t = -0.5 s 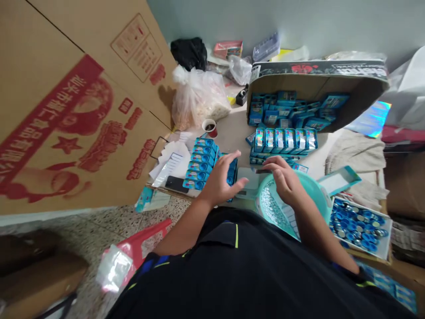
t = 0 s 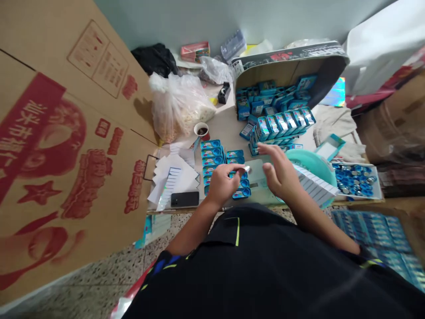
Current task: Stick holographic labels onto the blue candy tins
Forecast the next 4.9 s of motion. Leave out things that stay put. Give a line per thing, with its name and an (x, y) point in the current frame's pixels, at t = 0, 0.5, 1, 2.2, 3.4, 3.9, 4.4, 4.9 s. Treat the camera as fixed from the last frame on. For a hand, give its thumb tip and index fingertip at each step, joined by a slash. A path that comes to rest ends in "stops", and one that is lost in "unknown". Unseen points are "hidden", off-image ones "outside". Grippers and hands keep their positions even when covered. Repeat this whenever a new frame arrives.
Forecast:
holographic label sheet: (313, 185) (313, 185) (313, 185) (313, 185) (307, 178) (309, 174) (309, 206) (299, 202)
small holographic label: (251, 166) (228, 178) (227, 181) (220, 189) (217, 186) stops
left hand: (247, 170)/(245, 168) (227, 174)/(227, 173) (225, 179)/(225, 175) (217, 186)/(217, 182) (205, 202)/(193, 197) (227, 203)/(220, 200) (299, 200)/(306, 196) (278, 208)/(283, 204)
right hand: (265, 164)/(254, 152) (224, 185)/(232, 167) (222, 189)/(230, 174) (223, 187)/(231, 181) (298, 182)/(301, 176) (321, 183)/(319, 182) (314, 207)/(306, 210) (311, 202)/(300, 201)

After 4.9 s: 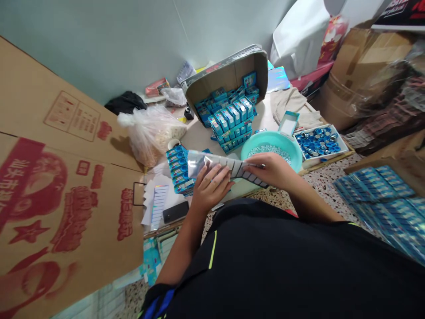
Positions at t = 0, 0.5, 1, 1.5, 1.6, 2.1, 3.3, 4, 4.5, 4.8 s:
holographic label sheet: (229, 168) (254, 135) (265, 151) (262, 157) (262, 157) (262, 157) (236, 165) (219, 177) (216, 171) (221, 169)
small holographic label: hidden (198, 186) (192, 184) (186, 181) (186, 180) (187, 179) hidden hidden hidden hidden
left hand: (230, 184)/(232, 178) (199, 187)/(192, 190) (188, 186)/(185, 190) (180, 181)/(181, 184) (179, 179)/(180, 182) (182, 178)/(179, 179) (207, 186)/(204, 176) (214, 191)/(212, 180) (208, 184)/(208, 176) (211, 192)/(207, 195)
right hand: (244, 167)/(241, 171) (269, 146)/(267, 146) (260, 162)/(262, 151) (189, 175)/(192, 174) (189, 173)/(194, 173) (188, 175)/(195, 172) (249, 172)/(250, 169) (232, 179)/(236, 178) (231, 174)/(235, 174) (233, 170)/(237, 169)

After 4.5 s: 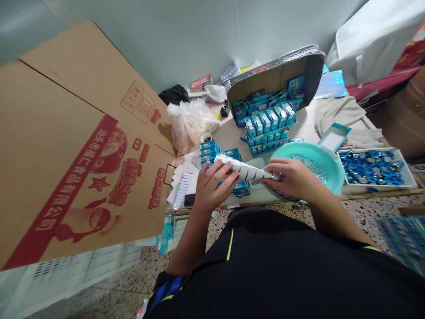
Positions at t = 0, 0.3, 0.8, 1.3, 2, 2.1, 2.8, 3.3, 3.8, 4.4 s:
holographic label sheet: (246, 171) (251, 170) (256, 158) (246, 168) (247, 170) (248, 170) (247, 164) (254, 156) (289, 171) (296, 178)
small holographic label: hidden (235, 178) (218, 217) hidden hidden hidden hidden hidden hidden hidden
small holographic label: hidden hidden hidden hidden hidden hidden hidden (234, 171) (207, 190) (207, 170)
left hand: (236, 181)/(238, 174) (237, 190)/(234, 192) (232, 217)/(215, 214) (235, 198)/(221, 195) (237, 204)/(226, 199) (237, 202)/(227, 197) (237, 196)/(229, 192) (233, 204)/(228, 205) (188, 185)/(206, 191) (179, 175)/(187, 181)
right hand: (261, 178)/(264, 179) (263, 175)/(267, 174) (267, 169)/(270, 169) (260, 178)/(261, 176) (261, 180)/(263, 179) (262, 180)/(263, 179) (263, 174)/(264, 174) (269, 166)/(272, 165) (294, 168)/(300, 163) (214, 172)/(215, 168)

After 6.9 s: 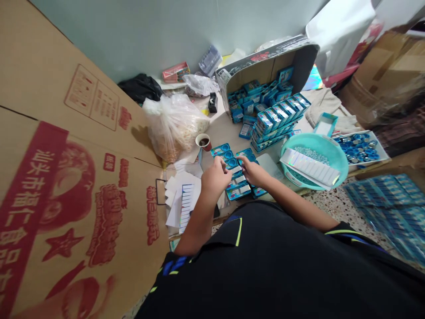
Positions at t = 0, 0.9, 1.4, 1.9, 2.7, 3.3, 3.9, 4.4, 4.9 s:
holographic label sheet: (310, 168) (310, 168) (310, 168) (310, 168) (299, 162) (317, 148) (299, 154) (310, 151) (307, 168)
small holographic label: (234, 170) (233, 158) (231, 163) hidden hidden hidden hidden hidden hidden
small holographic label: hidden hidden hidden hidden hidden hidden hidden (361, 140) (304, 151)
left hand: (231, 173)/(224, 167) (227, 157)/(224, 161) (222, 162)/(218, 156) (241, 165)/(243, 157) (255, 176)/(260, 177) (303, 154)/(315, 146) (284, 161)/(298, 154) (284, 167)/(284, 169) (248, 153)/(237, 157)
right hand: (242, 169)/(236, 160) (238, 155)/(234, 142) (237, 160)/(232, 154) (234, 163)/(230, 158) (304, 160)/(308, 158) (334, 156)/(326, 157) (320, 160)/(311, 162) (334, 147)/(324, 152) (297, 152)/(296, 146)

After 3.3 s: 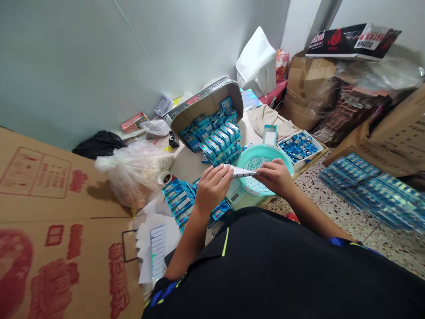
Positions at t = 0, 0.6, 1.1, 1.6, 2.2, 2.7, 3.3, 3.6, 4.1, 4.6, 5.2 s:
holographic label sheet: (242, 172) (224, 183) (238, 176) (256, 184) (261, 181) (261, 181) (259, 176) (260, 176) (270, 157) (225, 164) (223, 173)
small holographic label: hidden hidden (197, 190) (171, 205) (163, 206) (168, 200) (174, 201) (174, 201) (174, 201) (174, 201) hidden
left hand: (230, 181)/(235, 172) (211, 194)/(215, 187) (212, 199)/(212, 201) (182, 195)/(179, 198) (174, 197)/(173, 200) (176, 196)/(168, 196) (178, 196)/(176, 191) (192, 189)/(191, 193) (222, 185)/(222, 180) (228, 179)/(226, 174) (211, 180)/(214, 180)
right hand: (253, 176)/(253, 176) (239, 185)/(238, 185) (244, 172)/(246, 174) (241, 173)/(240, 167) (185, 190)/(183, 185) (187, 190)/(183, 185) (251, 178)/(251, 169) (264, 184)/(267, 172) (279, 163)/(277, 155) unknown

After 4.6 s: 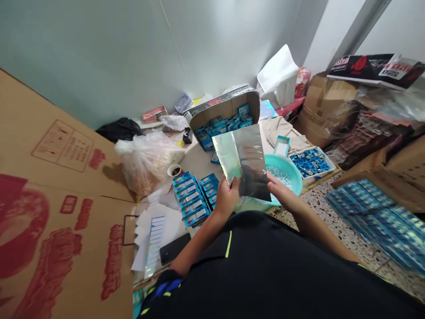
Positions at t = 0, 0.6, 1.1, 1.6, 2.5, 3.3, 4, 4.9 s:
holographic label sheet: (242, 161) (242, 168) (230, 163) (217, 163) (233, 186) (214, 196) (237, 196) (236, 199)
left hand: (241, 177)/(238, 173) (228, 173)/(227, 176) (240, 177)/(236, 184) unknown

